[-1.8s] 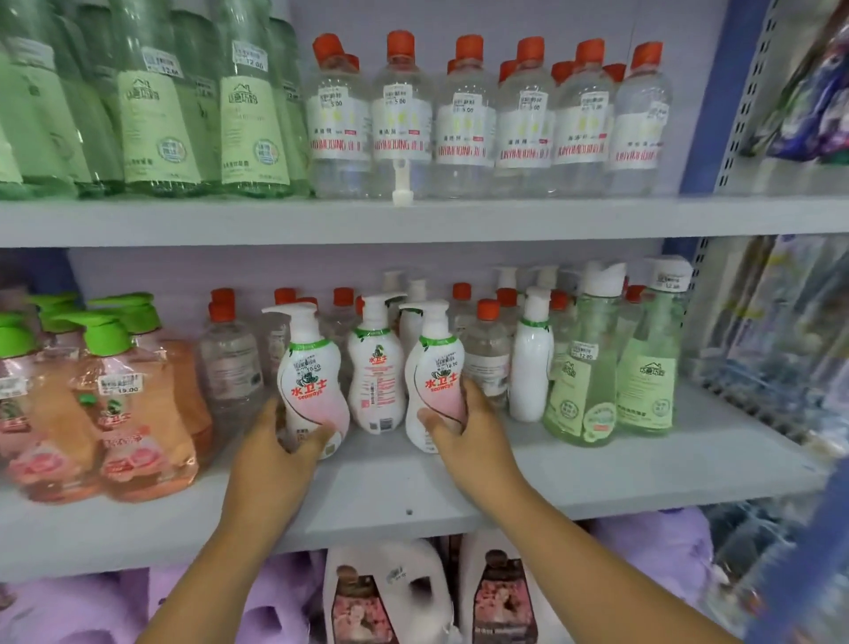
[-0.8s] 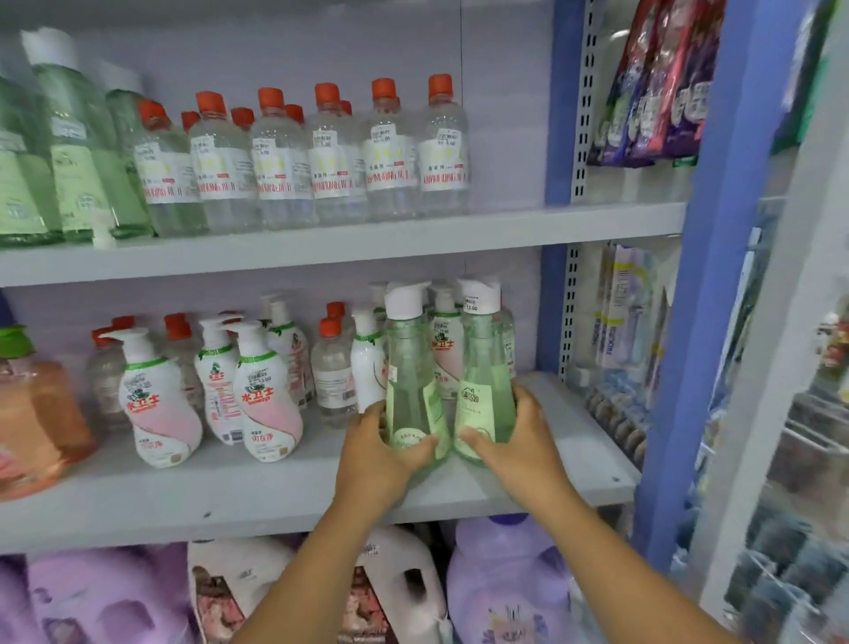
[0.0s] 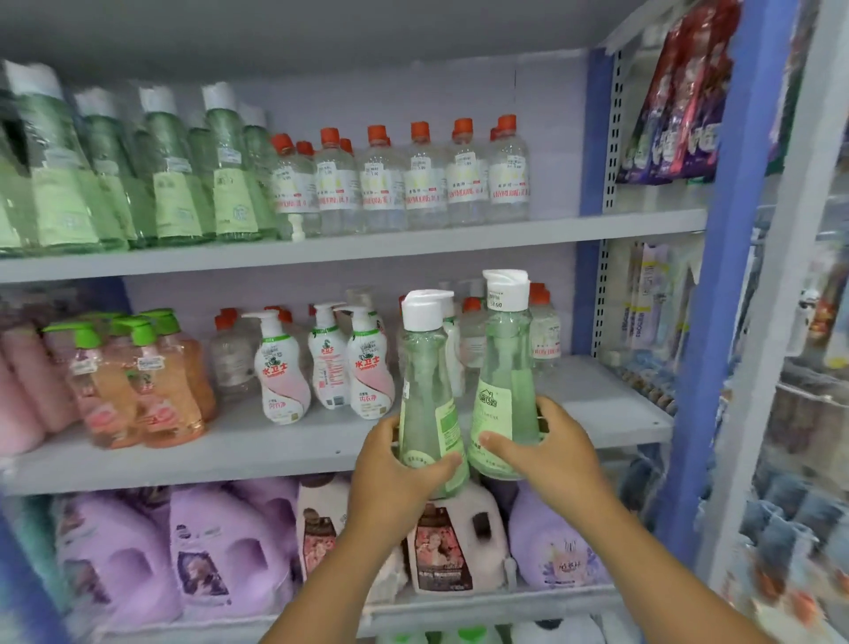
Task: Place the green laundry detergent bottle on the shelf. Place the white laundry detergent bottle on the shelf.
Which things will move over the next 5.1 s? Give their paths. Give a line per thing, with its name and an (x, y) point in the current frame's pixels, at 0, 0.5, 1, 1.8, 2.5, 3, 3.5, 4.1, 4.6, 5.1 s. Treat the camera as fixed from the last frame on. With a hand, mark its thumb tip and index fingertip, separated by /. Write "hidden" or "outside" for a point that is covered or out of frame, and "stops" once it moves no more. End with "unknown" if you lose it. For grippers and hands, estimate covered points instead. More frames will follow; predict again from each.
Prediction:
green pump detergent bottle: (430, 398) outside (18, 144) (121, 167) (125, 169) (113, 167) (110, 164) (110, 178) stops
green pump detergent bottle: (505, 380) (125, 224) (108, 121) (196, 164) (208, 169) (185, 164) (186, 164) (192, 179) stops
left hand: (461, 458)/(423, 416) outside (29, 178)/outside (114, 215)/(110, 200) (137, 206)/(99, 197) (134, 213)/(82, 206) (129, 215)/(80, 207) (117, 299)/(108, 267) (264, 396)/(252, 378) (284, 400)/(267, 379)
right hand: (482, 437)/(508, 401) (60, 327)/(130, 276) (52, 188)/(121, 167) (128, 197)/(226, 180) (170, 216)/(213, 197) (151, 220)/(184, 199) (144, 220)/(190, 199) (185, 298)/(188, 265) (331, 389)/(356, 364) (347, 394)/(365, 369)

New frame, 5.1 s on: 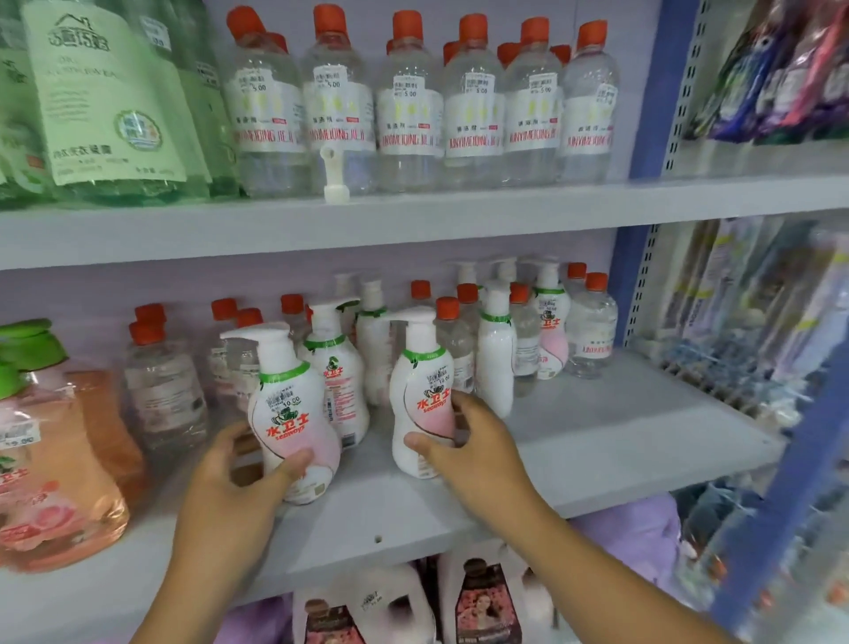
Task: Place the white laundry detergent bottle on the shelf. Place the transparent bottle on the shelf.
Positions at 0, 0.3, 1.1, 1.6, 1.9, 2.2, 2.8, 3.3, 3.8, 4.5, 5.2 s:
white and pink pump bottle: (292, 422) (444, 400) (674, 349) (663, 341) stops
white and pink pump bottle: (423, 398) (555, 373) (704, 347) (697, 352) stops
clear bottle with red cap: (247, 365) (247, 365) (247, 365) (247, 365) (247, 365) (277, 376) (306, 433) (301, 446) (407, 350) (539, 117) (524, 119)
clear bottle with red cap: (454, 348) (454, 348) (454, 348) (454, 348) (454, 348) (438, 370) (420, 420) (427, 428) (654, 277) (653, 94) (626, 99)
left hand: (312, 454)/(278, 421) (454, 438)/(429, 400) (686, 378)/(664, 348) (414, 375)/(401, 362) (276, 356)/(254, 345) (293, 350)/(268, 346) (315, 411)/(278, 356) (340, 489)/(292, 419) (702, 523)/(586, 287) (651, 93)/(576, 71) (592, 143)/(546, 124)
right hand: (408, 435)/(424, 394) (545, 406)/(556, 372) (700, 375)/(711, 343) (609, 378)/(612, 356) (437, 330)/(458, 277) (432, 314)/(440, 303) (397, 354)/(406, 314) (401, 474)/(425, 404) (683, 406)/(679, 239) (660, 100)/(652, 89) (636, 139)/(627, 125)

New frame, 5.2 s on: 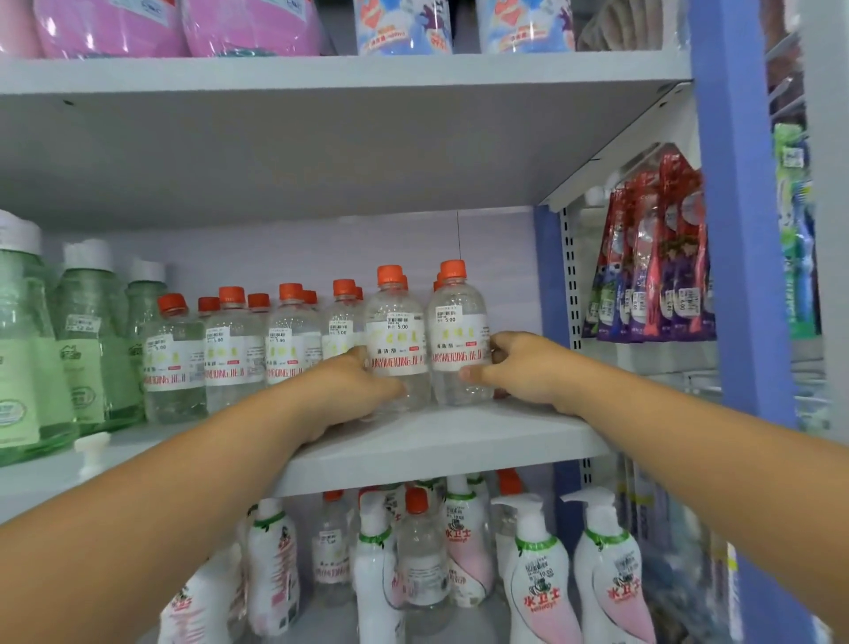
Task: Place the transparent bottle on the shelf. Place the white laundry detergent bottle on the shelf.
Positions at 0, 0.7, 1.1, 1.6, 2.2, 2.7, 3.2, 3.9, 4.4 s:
white and pink pump bottle: (378, 578) (378, 578) (378, 578) (377, 568) (253, 584) (251, 615) stops
clear bottle with red cap: (361, 545) (361, 545) (361, 545) (361, 545) (361, 545) (369, 555) (350, 603) (212, 607) (223, 360)
clear bottle with red cap: (423, 551) (423, 551) (423, 551) (425, 550) (429, 569) (430, 577) (417, 587) (359, 549) (317, 354)
left hand: (409, 381)/(389, 358) (419, 358)/(374, 335) (242, 569)/(269, 550) (399, 596)/(375, 558) (274, 612)/(229, 554) (389, 571)/(358, 537) (367, 636)/(344, 597) outside/(210, 625) (246, 377)/(197, 353)
right hand: (456, 373)/(466, 354) (466, 361)/(479, 328) (458, 593)/(427, 567) (399, 594)/(426, 566) (389, 619)/(431, 588) (413, 639)/(420, 606) (402, 641)/(426, 592) outside/(383, 534) (271, 403)/(335, 349)

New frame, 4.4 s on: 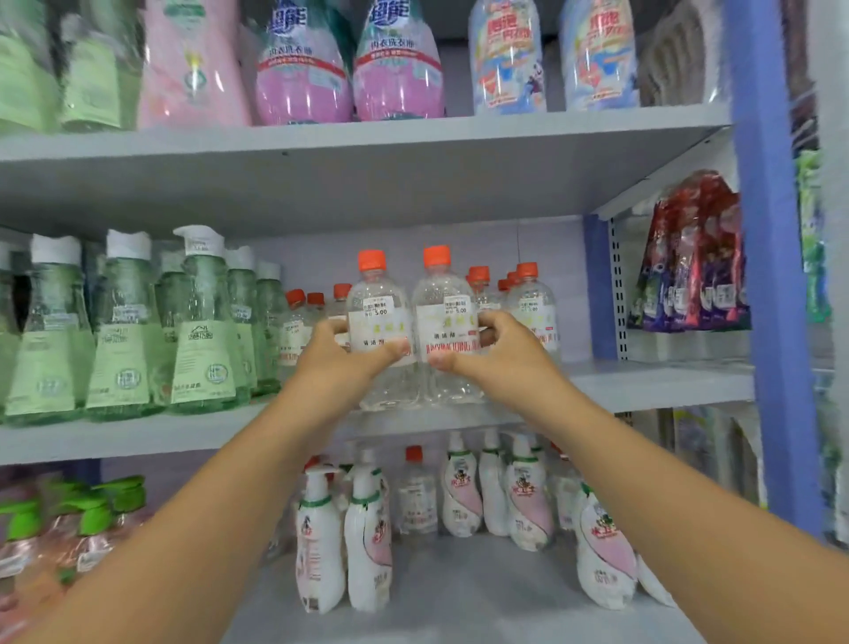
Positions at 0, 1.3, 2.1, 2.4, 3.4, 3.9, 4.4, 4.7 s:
white and pink pump bottle: (320, 544) (320, 544) (322, 542) (333, 536) (445, 526) stops
white and pink pump bottle: (367, 544) (367, 544) (367, 539) (388, 529) (484, 519) stops
clear bottle with red cap: (379, 329) (390, 326) (393, 318) stops
clear bottle with red cap: (329, 485) (329, 485) (329, 485) (329, 485) (334, 512) (328, 525) (322, 535) (310, 573)
clear bottle with red cap: (417, 494) (417, 494) (417, 494) (417, 494) (417, 494) (409, 478) (392, 527) (370, 578)
left hand: (409, 338)/(364, 324) (406, 349)/(377, 347) (318, 552)/(296, 530) (336, 556)/(322, 527) (339, 507)/(305, 491) (336, 546)/(314, 508) (329, 561)/(307, 517) (323, 621)/(296, 556)
right hand: (428, 356)/(459, 322) (424, 359)/(454, 335) (351, 566)/(377, 527) (361, 542)/(390, 511) (362, 535)/(371, 503) (388, 490)/(403, 490) (369, 550)/(405, 511) (335, 625)/(390, 551)

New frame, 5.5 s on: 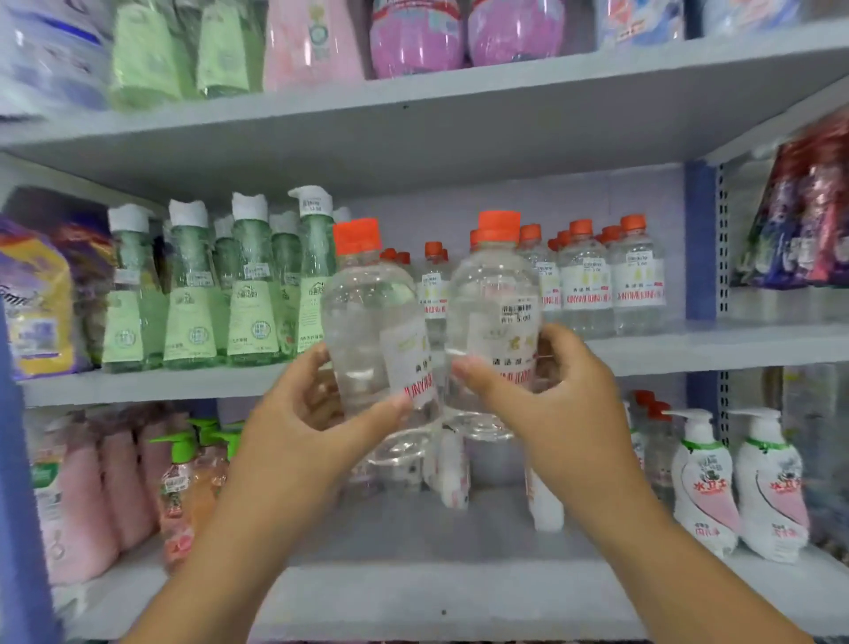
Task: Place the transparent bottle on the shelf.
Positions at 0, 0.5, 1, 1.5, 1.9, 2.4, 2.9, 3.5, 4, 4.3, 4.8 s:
clear bottle with red cap: (379, 345) (376, 274) (383, 283) stops
clear bottle with red cap: (494, 327) (462, 283) (460, 281) (438, 284) stops
clear bottle with red cap: (312, 459) (312, 459) (312, 459) (312, 459) (312, 459) (312, 459) (312, 459) (312, 459) (310, 449) (337, 446) (410, 499)
clear bottle with red cap: (395, 436) (395, 436) (395, 436) (395, 436) (395, 436) (395, 436) (395, 436) (395, 436) (396, 436) (388, 445) (471, 499)
left hand: (425, 419)/(376, 354) (394, 298)/(365, 279) (399, 301)/(356, 272) (392, 306)/(370, 310) (400, 313)/(374, 303) (370, 321)/(367, 311) (362, 353)/(355, 327) (367, 463)/(302, 452) (337, 465)/(293, 446) (352, 466)/(321, 435) (430, 532)/(381, 490)
right hand: (456, 367)/(493, 331) (429, 295)/(465, 292) (440, 307)/(468, 281) (418, 314)/(449, 304) (420, 313)/(449, 304) (422, 310)/(453, 316) (448, 347)/(448, 346) (387, 464)/(403, 448) (374, 448)/(403, 440) (375, 466)/(388, 449) (458, 529)/(483, 482)

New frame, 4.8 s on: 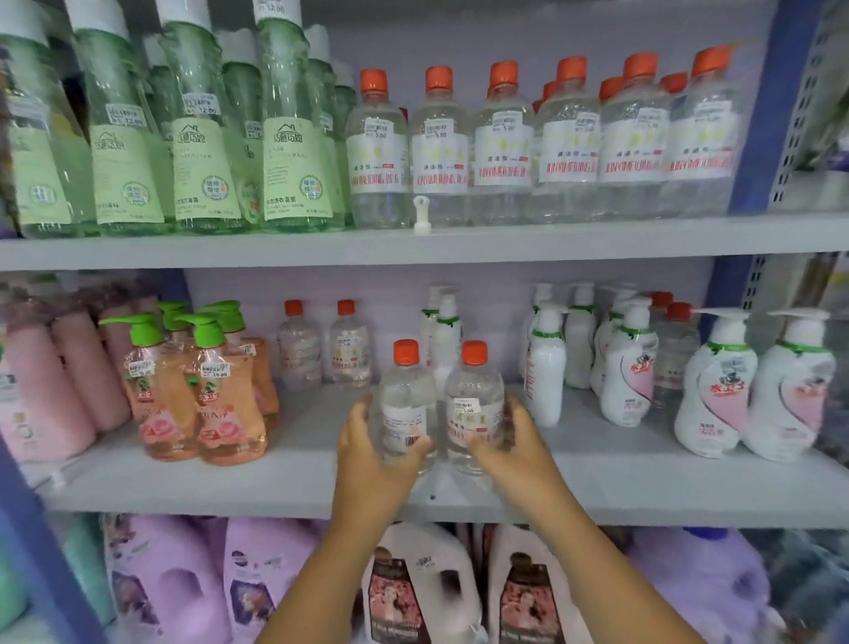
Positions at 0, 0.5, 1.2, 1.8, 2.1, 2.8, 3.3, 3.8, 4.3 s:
clear bottle with red cap: (407, 405) (419, 405) (642, 186) (659, 143) (648, 140) (647, 136) (671, 122) stops
clear bottle with red cap: (474, 406) (485, 406) (805, 171) (751, 137) (741, 133) (730, 133) (758, 119) stops
left hand: (429, 438)/(376, 396) (443, 447)/(412, 402) (744, 242)/(658, 192) (756, 157)/(645, 135) (706, 163)/(655, 149) (736, 160)/(657, 124) (493, 345)/(466, 323) (339, 362)/(318, 358) (320, 349)/(309, 351)
right hand: (459, 436)/(487, 390) (462, 438)/(494, 402) (820, 235)/(816, 193) (779, 149)/(775, 142) (769, 150)/(779, 129) (762, 161)/(762, 137) (630, 350)/(639, 314) (357, 368)/(379, 356) (331, 376)/(341, 362)

